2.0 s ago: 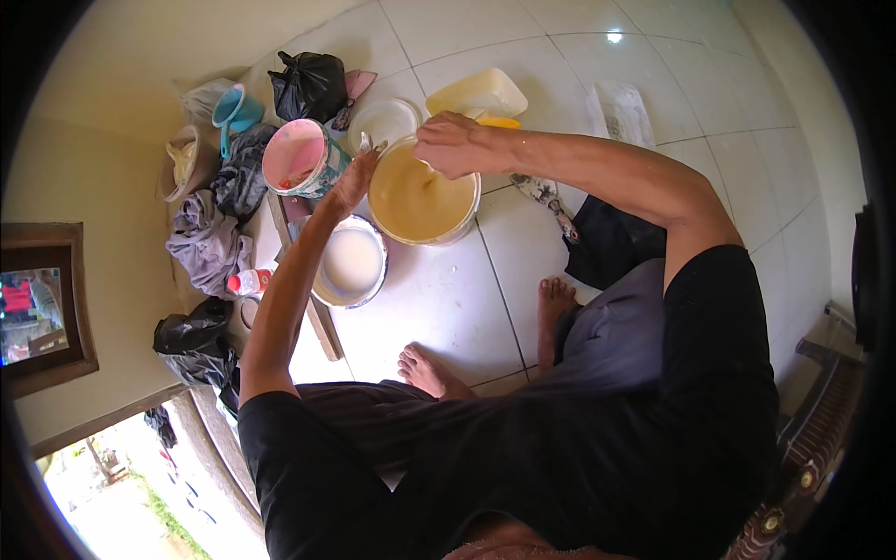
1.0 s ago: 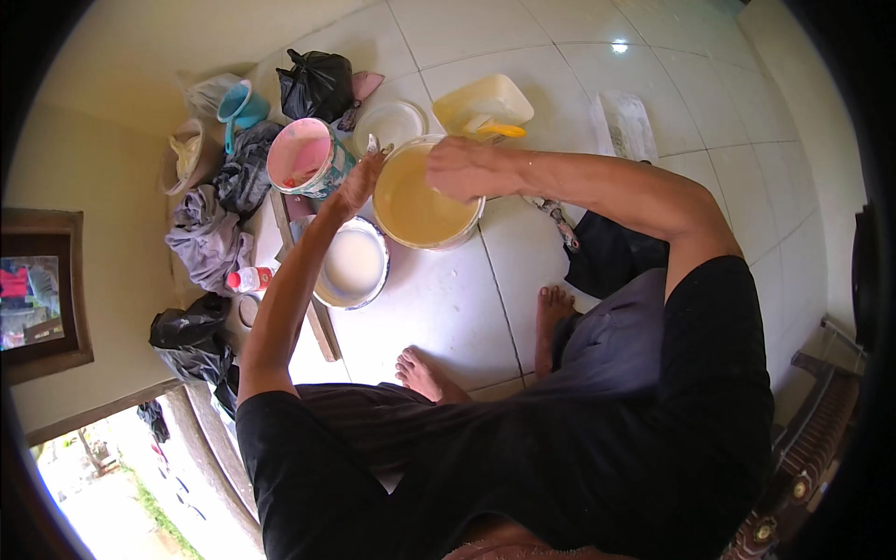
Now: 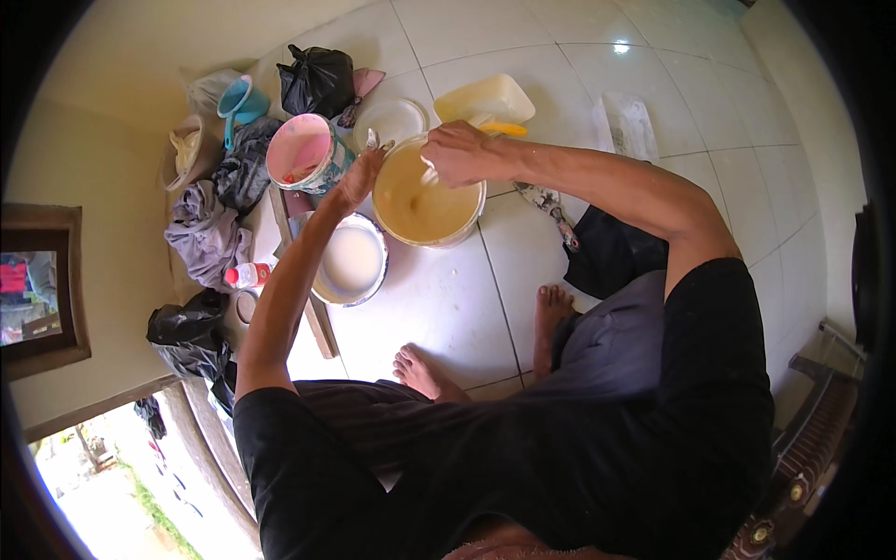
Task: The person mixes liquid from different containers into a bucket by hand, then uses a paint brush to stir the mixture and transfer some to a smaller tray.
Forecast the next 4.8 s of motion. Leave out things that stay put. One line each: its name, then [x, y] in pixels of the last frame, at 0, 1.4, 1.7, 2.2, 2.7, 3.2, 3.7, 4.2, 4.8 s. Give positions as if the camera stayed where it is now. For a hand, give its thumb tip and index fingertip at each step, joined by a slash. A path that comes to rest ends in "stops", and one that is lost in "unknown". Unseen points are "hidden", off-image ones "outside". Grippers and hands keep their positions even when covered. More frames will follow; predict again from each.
wooden stirring stick: [428, 175] [430, 176] [428, 175] [432, 185] [450, 201] [460, 200] [450, 188] [440, 176] [439, 178]
left hand: [374, 140]/[404, 147] [371, 144]/[400, 149] [368, 142]/[398, 148] [370, 143]/[400, 151] [370, 144]/[400, 149] [374, 142]/[399, 147] [375, 142]/[405, 148] [347, 132]/[376, 139] [266, 264]/[276, 247]
right hand: [451, 168]/[449, 164] [453, 171]/[451, 166] [455, 175]/[449, 172] [456, 176]/[450, 170] [465, 180]/[461, 175] [475, 178]/[470, 174] [472, 180]/[467, 176] [462, 164]/[459, 161] [463, 158]/[453, 154]

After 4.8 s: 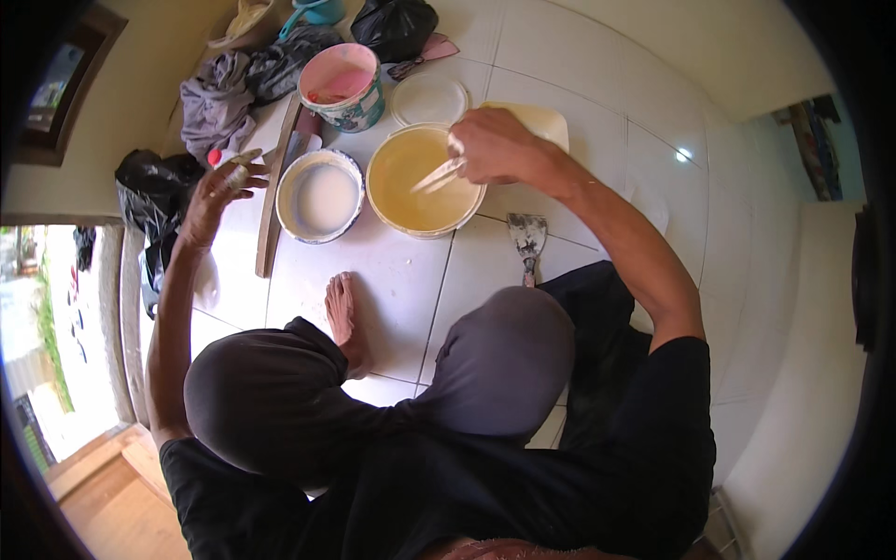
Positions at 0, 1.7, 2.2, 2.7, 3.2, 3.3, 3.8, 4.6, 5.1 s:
wooden stirring stick: [442, 174] [462, 163] [479, 196] [490, 184] [483, 183] [485, 182] [494, 182] [456, 186] [472, 167]
left hand: [240, 169]/[261, 154] [235, 194]/[254, 175] [252, 206]/[268, 187] [272, 187]/[287, 173] [253, 201]/[267, 188] [254, 201]/[268, 187] [254, 200]/[267, 184] [372, 130]/[377, 112] [420, 130]/[425, 119]
right hand: [475, 168]/[469, 159] [514, 150]/[509, 137] [524, 200]/[520, 183] [541, 200]/[540, 182] [536, 192]/[535, 174] [535, 193]/[534, 175] [539, 195]/[539, 181] [476, 186]/[482, 156] [573, 165]/[591, 153]

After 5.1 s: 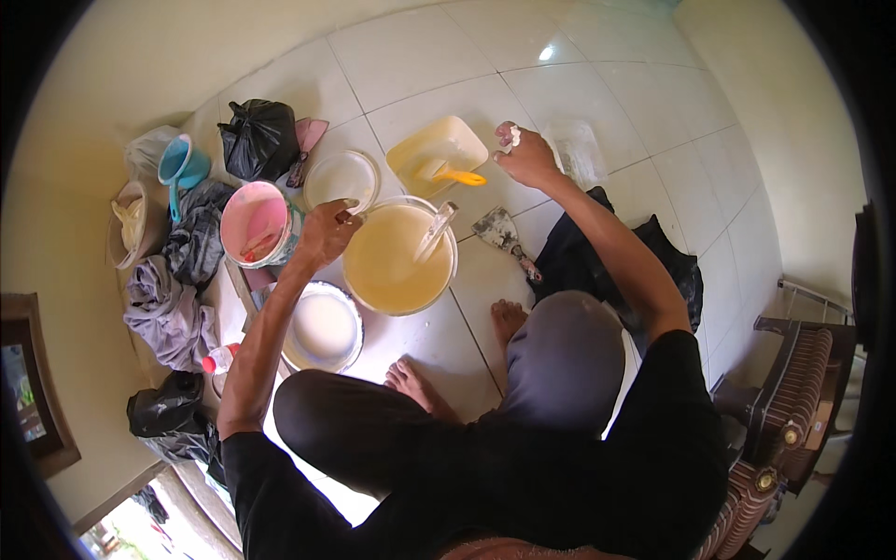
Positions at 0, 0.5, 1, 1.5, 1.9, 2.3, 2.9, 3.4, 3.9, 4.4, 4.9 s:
white paint bucket with red label: [399, 256] [399, 256] [399, 256] [399, 256] [399, 256] [399, 256] [391, 254] [381, 233] [373, 245] stops
wooden stirring stick: [435, 231] [435, 231] [435, 231] [435, 231] [435, 231] [435, 231] [417, 246] [405, 266] [396, 283] stops
yellow plastic tray: [437, 157] [433, 164] [479, 198] stops
left hand: [360, 220]/[355, 206] [351, 228]/[343, 216] [350, 230]/[339, 220] [335, 245]/[328, 245] [358, 313]/[358, 341] [366, 308]/[379, 328] [362, 301]/[371, 316] [300, 258]/[346, 287] [310, 260]/[328, 268] [328, 268]/[330, 263] [331, 264]/[334, 254]
right hand: [495, 154]/[501, 133] [488, 155]/[484, 139] [526, 175]/[522, 153] [472, 261]/[462, 225] [433, 190]/[422, 180] [380, 214]/[381, 207] [378, 236]/[380, 225] [373, 295]/[359, 262] [423, 231]/[434, 220] [420, 242]/[427, 228] [409, 296]/[421, 227]

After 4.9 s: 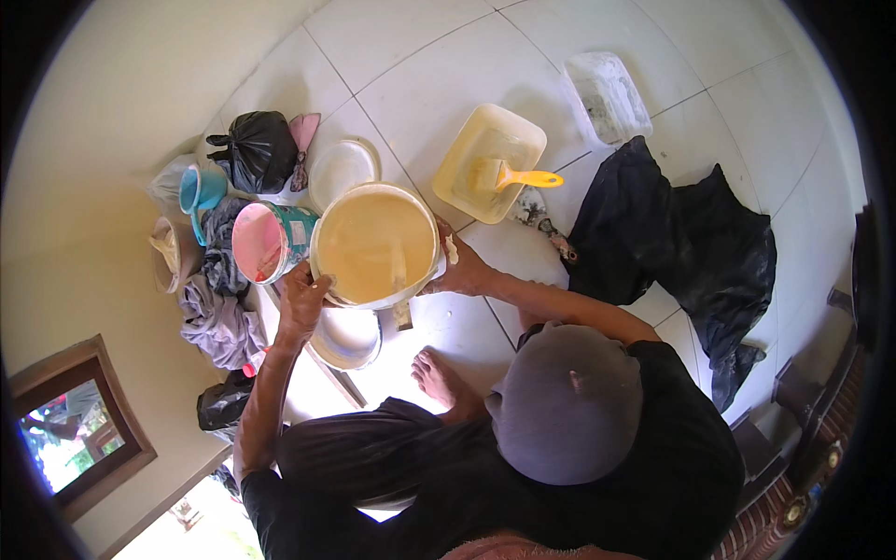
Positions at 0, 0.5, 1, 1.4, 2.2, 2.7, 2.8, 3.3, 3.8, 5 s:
white paint bucket with red label: [375, 246] [380, 238] [388, 228] [392, 225] [396, 220] [393, 219] [394, 218] [395, 215] stops
wooden stirring stick: [399, 286] [411, 277] [422, 265] [428, 258] [434, 250] [433, 248] [434, 247] [436, 244] [443, 243] [452, 247]
left hand: [328, 276]/[334, 261] [331, 257]/[337, 253] [343, 233]/[342, 234] [348, 220]/[346, 224] [356, 202]/[352, 209] [356, 196]/[350, 205] [358, 194]/[351, 203] [358, 186]/[352, 196] [364, 180]/[354, 192] [369, 175]/[359, 187]
right hand: [419, 293]/[426, 213] [414, 293]/[415, 228] [419, 291]/[419, 217] [424, 283]/[415, 225] [421, 279]/[415, 226] [415, 277]/[410, 229] [416, 275]/[409, 229] [413, 278]/[407, 224] [419, 275]/[408, 225] [421, 275]/[409, 227]

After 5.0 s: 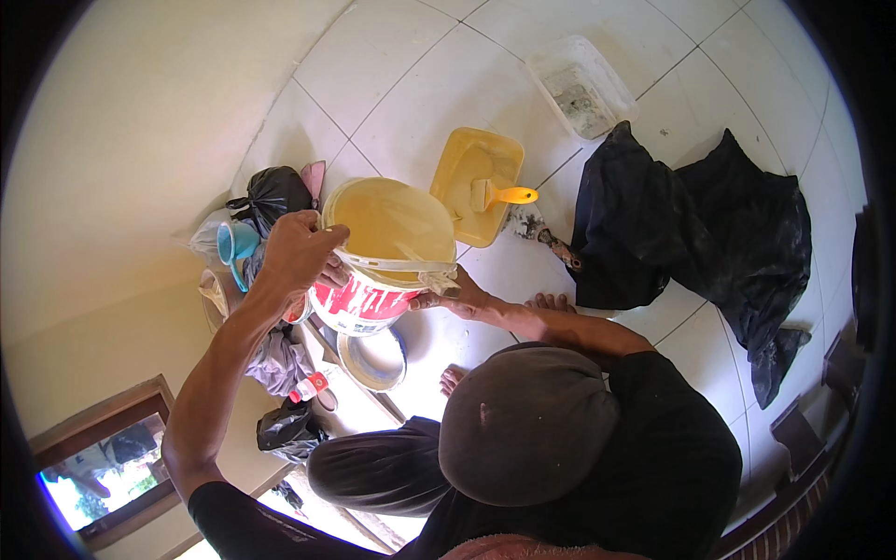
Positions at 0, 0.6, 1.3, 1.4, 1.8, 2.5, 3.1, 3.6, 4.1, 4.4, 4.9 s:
white paint bucket with red label: [385, 253] [386, 256] [386, 256] [386, 256] [386, 250] [385, 257] [386, 264] [383, 268] [377, 272] stops
wooden stirring stick: [435, 280] [437, 280] [438, 280] [438, 280] [421, 274] [412, 294] [411, 296] [408, 297] [396, 300] stops
left hand: [342, 232]/[338, 243] [344, 228]/[340, 241] [349, 230]/[343, 243] [348, 230]/[343, 243] [339, 247]/[337, 254] [337, 282]/[343, 268] [344, 289]/[349, 275] [346, 296]/[351, 278] [342, 297]/[343, 285] [339, 300]/[343, 287] [346, 285]/[352, 285]
right hand: [414, 307]/[405, 262] [415, 308]/[406, 264] [417, 308]/[408, 260] [416, 308]/[409, 259] [417, 309]/[417, 256] [422, 317]/[427, 247] [427, 313]/[431, 239] [424, 316]/[431, 234] [425, 313]/[432, 234] [487, 255]/[511, 232] [498, 175]/[510, 165]

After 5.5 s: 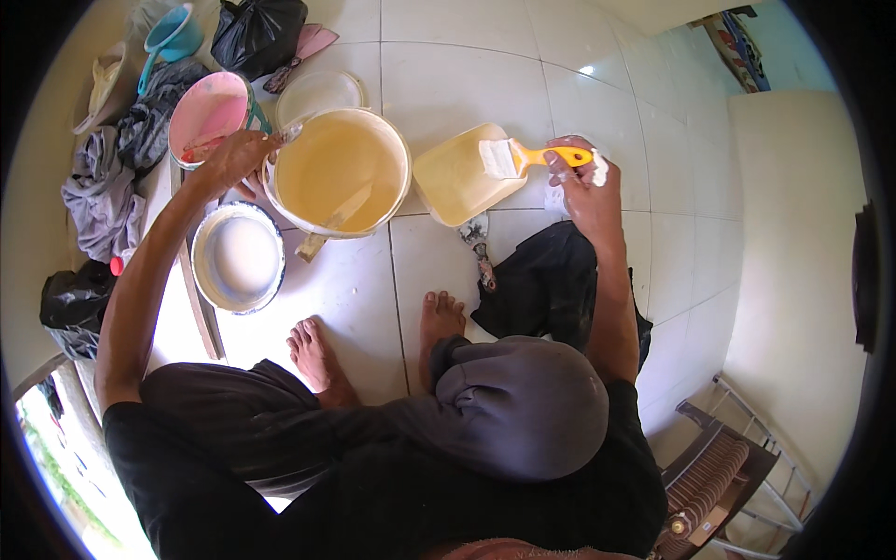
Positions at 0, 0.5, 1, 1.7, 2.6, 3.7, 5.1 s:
paint brush with yellow handle: [529, 157] [541, 152] [518, 164] [512, 165] [511, 171] [522, 169] [522, 169]
black cloth: [557, 284] [557, 284] [557, 284] [557, 284] [557, 284] [557, 284] [592, 312]
left hand: [278, 130]/[272, 154] [274, 116]/[269, 151] [270, 103]/[257, 143] [255, 89]/[251, 130] [216, 47]/[225, 74] [555, 166]/[590, 216] [560, 291]/[550, 286]
right hand: [550, 155]/[552, 149] [564, 148]/[565, 142] [537, 157]/[536, 153] [510, 166]/[517, 159] [520, 170]/[526, 170] [582, 235]/[627, 198] [534, 314]/[553, 285]

